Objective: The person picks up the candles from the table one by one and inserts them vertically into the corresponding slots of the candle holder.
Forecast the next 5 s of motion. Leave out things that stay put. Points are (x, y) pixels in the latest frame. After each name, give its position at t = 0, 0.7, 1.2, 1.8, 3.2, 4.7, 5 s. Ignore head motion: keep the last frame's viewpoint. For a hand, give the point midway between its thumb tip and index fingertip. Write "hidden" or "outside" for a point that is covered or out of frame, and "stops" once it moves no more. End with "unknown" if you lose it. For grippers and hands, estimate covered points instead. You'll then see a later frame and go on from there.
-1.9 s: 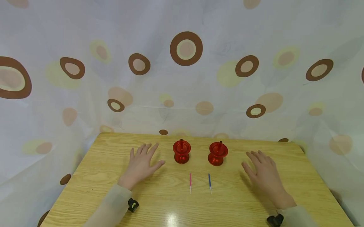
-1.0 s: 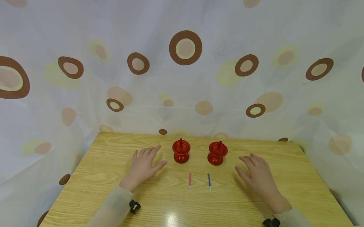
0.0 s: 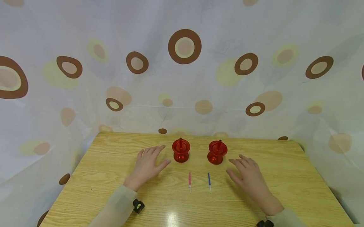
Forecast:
left hand: (172, 152) (177, 147) (179, 145) (184, 145) stops
right hand: (231, 164) (223, 166) (215, 169) (206, 173) (194, 180) (196, 179) (198, 174)

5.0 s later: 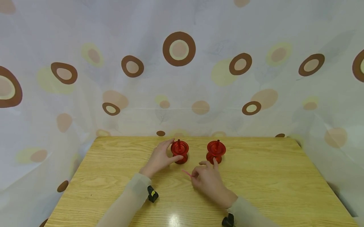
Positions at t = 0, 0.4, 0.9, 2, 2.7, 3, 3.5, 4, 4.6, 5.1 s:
pink birthday candle: (189, 176) (189, 167) (187, 159) (182, 140) (182, 133) (180, 132) (179, 132) (178, 134) stops
right hand: (197, 175) (196, 169) (192, 162) (185, 141) (185, 134) (184, 132) (183, 133) (182, 135) stops

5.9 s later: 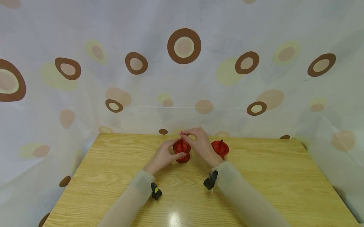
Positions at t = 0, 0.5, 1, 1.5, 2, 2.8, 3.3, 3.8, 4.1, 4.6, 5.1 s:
left hand: (187, 144) (187, 144) (186, 143) (186, 145) (182, 147) (183, 159) (190, 167) (195, 171) (198, 174) (203, 177) (207, 177)
right hand: (185, 135) (185, 135) (188, 136) (193, 139) (198, 144) (209, 153) (215, 160) (218, 163) (220, 165) (224, 164) (231, 157)

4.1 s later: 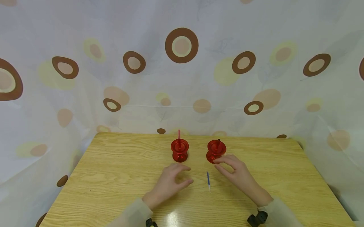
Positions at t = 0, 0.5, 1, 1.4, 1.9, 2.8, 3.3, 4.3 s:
left hand: (196, 172) (201, 175) (204, 176) (208, 177) (210, 176) (214, 178) (211, 178) (207, 177)
right hand: (218, 163) (222, 163) (228, 155) (227, 148) (223, 144) stops

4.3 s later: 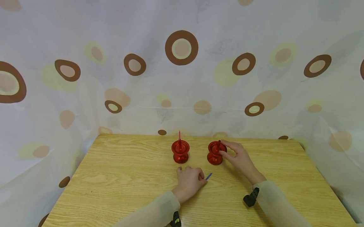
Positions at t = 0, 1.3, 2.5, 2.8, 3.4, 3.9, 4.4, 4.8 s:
blue birthday candle: (207, 178) (208, 165) (213, 149) (214, 144) (216, 138) (218, 137) (219, 134) (220, 132)
left hand: (208, 178) (209, 167) (216, 148) (218, 143) (220, 138) (221, 137) (222, 134) (223, 133)

